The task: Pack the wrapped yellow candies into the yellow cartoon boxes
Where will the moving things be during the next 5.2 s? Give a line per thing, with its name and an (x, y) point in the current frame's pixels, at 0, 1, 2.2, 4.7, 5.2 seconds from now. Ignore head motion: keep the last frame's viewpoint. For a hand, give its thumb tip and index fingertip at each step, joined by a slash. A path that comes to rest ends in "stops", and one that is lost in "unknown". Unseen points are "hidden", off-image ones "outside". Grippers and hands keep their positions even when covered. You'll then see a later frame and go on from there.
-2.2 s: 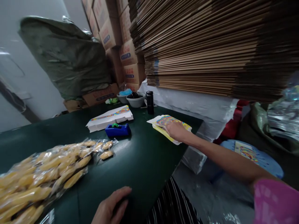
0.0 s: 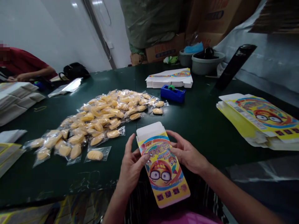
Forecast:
yellow cartoon box: (162, 167) outside (183, 223) (157, 179) (142, 143)
left hand: (151, 153)/(136, 136) (152, 186)/(150, 187) (160, 191)/(158, 178) (137, 159)/(131, 150) (140, 152)/(143, 144)
right hand: (169, 148)/(164, 133) (183, 179)/(182, 179) (186, 178)/(183, 174) (186, 94)/(189, 96) (162, 150)/(164, 154)

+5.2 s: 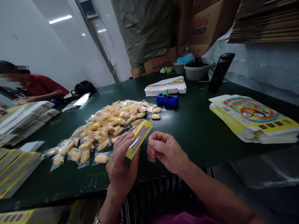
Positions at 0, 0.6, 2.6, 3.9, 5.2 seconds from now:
yellow cartoon box: (136, 141) (140, 139) (165, 141) (173, 142) (172, 145)
left hand: (136, 149)/(136, 140) (140, 149)/(139, 139) (128, 143)/(128, 142) (162, 146)/(165, 130) (163, 140)/(163, 140)
right hand: (148, 142)/(153, 147) (145, 137)/(143, 140) (173, 151)/(167, 136) (181, 154)/(171, 135) (166, 138)/(160, 128)

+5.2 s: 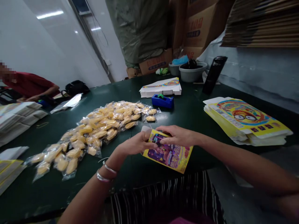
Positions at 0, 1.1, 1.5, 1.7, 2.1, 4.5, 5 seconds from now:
yellow cartoon box: (167, 151) outside outside outside outside hidden hidden
left hand: (158, 146)/(158, 146) (140, 202)/(140, 199) (150, 206)/(146, 208) (150, 195)/(149, 196) (148, 192)/(151, 191) unknown
right hand: (162, 144)/(156, 133) (168, 187)/(167, 181) (168, 198)/(172, 198) (165, 186)/(166, 184) (171, 190)/(168, 186) (166, 91)/(168, 96) (171, 98)/(172, 100)

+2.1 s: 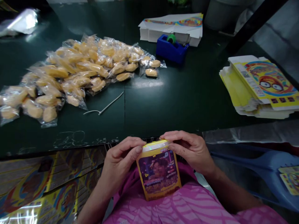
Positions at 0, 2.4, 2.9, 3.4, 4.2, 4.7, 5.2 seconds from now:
yellow cartoon box: (158, 170) hidden hidden (131, 109) (130, 98) (134, 105) (130, 108)
right hand: (167, 145)/(164, 142) (178, 30)/(178, 39) (183, 44)/(183, 47) (190, 44)/(191, 50) (145, 105)/(146, 115) (142, 104)/(139, 108) (137, 114)/(155, 110)

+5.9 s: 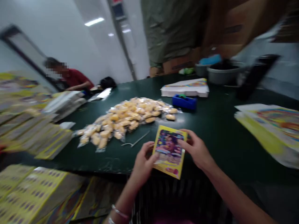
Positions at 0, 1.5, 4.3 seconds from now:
yellow cartoon box: (278, 121) hidden (279, 112)
right hand: (178, 140)/(180, 132) (148, 159)/(150, 163) (265, 121)/(258, 118)

